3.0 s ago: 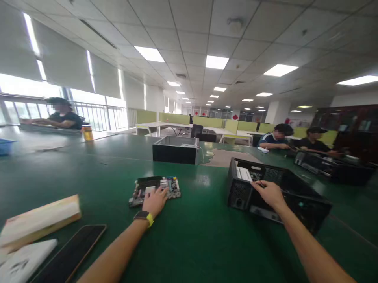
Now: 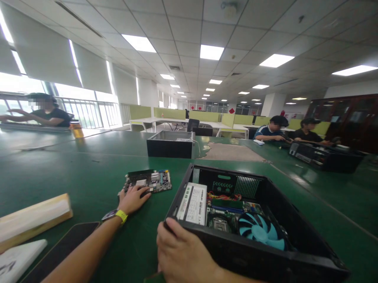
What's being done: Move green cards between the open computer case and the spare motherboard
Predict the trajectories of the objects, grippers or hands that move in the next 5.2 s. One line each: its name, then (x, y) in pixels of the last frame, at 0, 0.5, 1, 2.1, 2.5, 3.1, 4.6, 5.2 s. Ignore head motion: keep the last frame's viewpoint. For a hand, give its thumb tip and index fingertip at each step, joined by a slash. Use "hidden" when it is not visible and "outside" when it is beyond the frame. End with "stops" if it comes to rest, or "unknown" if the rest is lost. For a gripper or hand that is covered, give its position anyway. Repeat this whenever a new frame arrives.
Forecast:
open black computer case: (245, 224) (284, 191) (287, 183) (287, 183) (287, 183) (287, 183) (288, 181) (266, 203)
spare motherboard: (146, 183) (177, 198) (210, 225) (203, 226) (203, 227) (204, 226) (156, 189) (150, 186)
green RAM card: (233, 216) (236, 203) (238, 197) hidden hidden hidden hidden (231, 192)
left hand: (151, 194)/(149, 189) (180, 218)/(179, 205) (224, 278)/(216, 238) (192, 219)/(190, 197) (192, 220)/(188, 198) (191, 218)/(188, 198) (162, 197)/(165, 191) (202, 176)/(203, 171)
right hand: (158, 277)/(161, 250) (236, 197)/(235, 195) (235, 197)/(230, 196) (214, 208)/(212, 197) (215, 207)/(212, 199) (212, 209)/(210, 200) (265, 166)/(265, 169) (233, 195)/(232, 198)

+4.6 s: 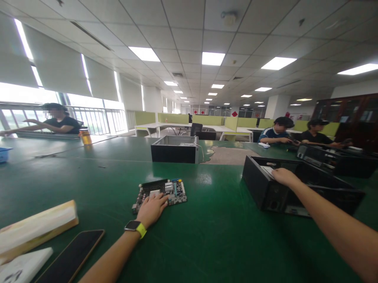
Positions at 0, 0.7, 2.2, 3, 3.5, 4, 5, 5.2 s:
open black computer case: (298, 187) (276, 212) (234, 237) (234, 237) (243, 232) (255, 226) (294, 180) (294, 180)
spare motherboard: (160, 195) (154, 193) (154, 193) (154, 193) (152, 193) (158, 195) (238, 249) (229, 247)
green RAM card: hidden (237, 199) hidden hidden hidden hidden (261, 196) (249, 221)
left hand: (167, 204)/(170, 197) (207, 182)/(208, 177) (218, 236)/(213, 226) (224, 213)/(224, 206) (164, 197)/(163, 189) (169, 200)/(168, 196) (233, 242)/(227, 228) (208, 224)/(207, 215)
right hand: (272, 170)/(273, 174) (240, 203)/(239, 205) (241, 217)/(240, 216) (240, 209)/(239, 210) unknown

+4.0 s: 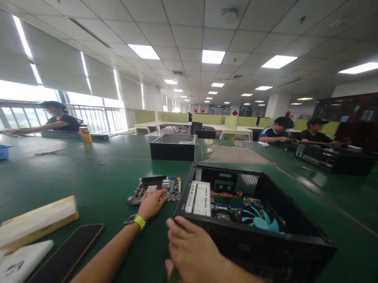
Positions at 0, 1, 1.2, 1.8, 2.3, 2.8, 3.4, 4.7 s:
open black computer case: (248, 220) (288, 177) (288, 177) (288, 177) (288, 177) (288, 177) (287, 177) (230, 227)
spare motherboard: (155, 191) (231, 242) (223, 241) (222, 240) (223, 240) (225, 241) (184, 201) (153, 188)
green RAM card: hidden (256, 192) (244, 216) (240, 216) (239, 217) (252, 210) hidden hidden
left hand: (166, 197)/(166, 193) (227, 236)/(222, 223) (204, 219)/(203, 211) (206, 223)/(204, 205) (206, 223)/(204, 205) outside/(244, 258) (195, 219)/(199, 215) (218, 185)/(214, 183)
right hand: (165, 273)/(169, 248) (250, 196)/(243, 195) (239, 213)/(234, 216) (237, 217)/(232, 210) (235, 217)/(231, 212) (245, 204)/(241, 208) (280, 168)/(280, 169) (215, 223)/(218, 233)

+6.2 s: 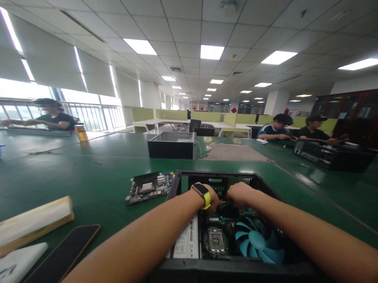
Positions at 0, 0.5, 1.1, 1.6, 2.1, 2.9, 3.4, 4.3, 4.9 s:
open black computer case: (230, 228) (230, 228) (230, 228) (230, 228) (249, 201) (270, 172) stops
spare motherboard: (151, 188) (151, 188) (151, 188) (151, 188) (149, 188) (190, 215) (211, 238) stops
green RAM card: hidden hidden hidden (247, 188) hidden hidden (231, 201) (204, 209) (144, 178)
left hand: (212, 219)/(209, 216) (217, 222)/(212, 217) (211, 231)/(207, 223) (170, 164)/(170, 161) (163, 199)/(161, 190) (205, 256)/(200, 229) (201, 221)/(202, 208) (192, 221)/(194, 211) (191, 219)/(192, 210)
right hand: (235, 204)/(231, 203) (233, 206)/(230, 204) (235, 212)/(232, 204) (231, 178)/(225, 200) unknown

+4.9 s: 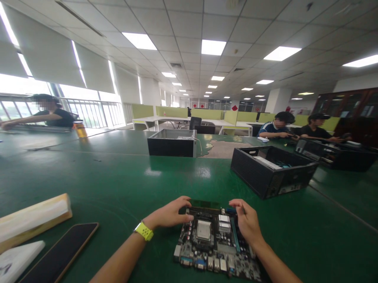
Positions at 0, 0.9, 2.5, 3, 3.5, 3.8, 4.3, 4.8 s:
open black computer case: (273, 171) (272, 170) (237, 239) (237, 239) (237, 239) (237, 239) (237, 239) (249, 219)
spare motherboard: (213, 239) (191, 211) (148, 188) (148, 188) (148, 188) (148, 188) (149, 186) (152, 188)
left hand: (192, 218)/(193, 209) (206, 235)/(207, 217) (207, 221)/(208, 219) (210, 224)/(209, 218) (205, 227)/(207, 219) (209, 227)/(208, 220) (166, 183)/(166, 174) (164, 192)/(164, 187)
right hand: (238, 205)/(230, 206) (258, 164)/(265, 164) (236, 206)/(233, 204) (235, 207)/(233, 205) (236, 208)/(234, 204) (233, 211)/(234, 205) outside (180, 278)/(174, 251)

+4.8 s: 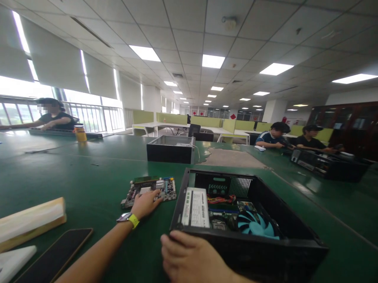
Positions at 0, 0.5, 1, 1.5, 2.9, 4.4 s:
open black computer case: (242, 224) (279, 186) (281, 181) (281, 181) (281, 181) (270, 190)
spare motherboard: (150, 193) (181, 217) (208, 245) (205, 244) (206, 245) (150, 191)
green RAM card: hidden hidden (222, 203) (215, 211) (216, 211) (245, 179)
left hand: (162, 197)/(162, 193) (194, 237)/(193, 231) (199, 220)/(198, 210) (184, 210)/(187, 212) (185, 211)/(188, 205) (182, 185)/(183, 181)
right hand: (174, 282)/(169, 256) (238, 196)/(237, 191) (218, 203)/(218, 204) (214, 212)/(213, 213) (213, 211)/(213, 213) (242, 179)/(245, 182)

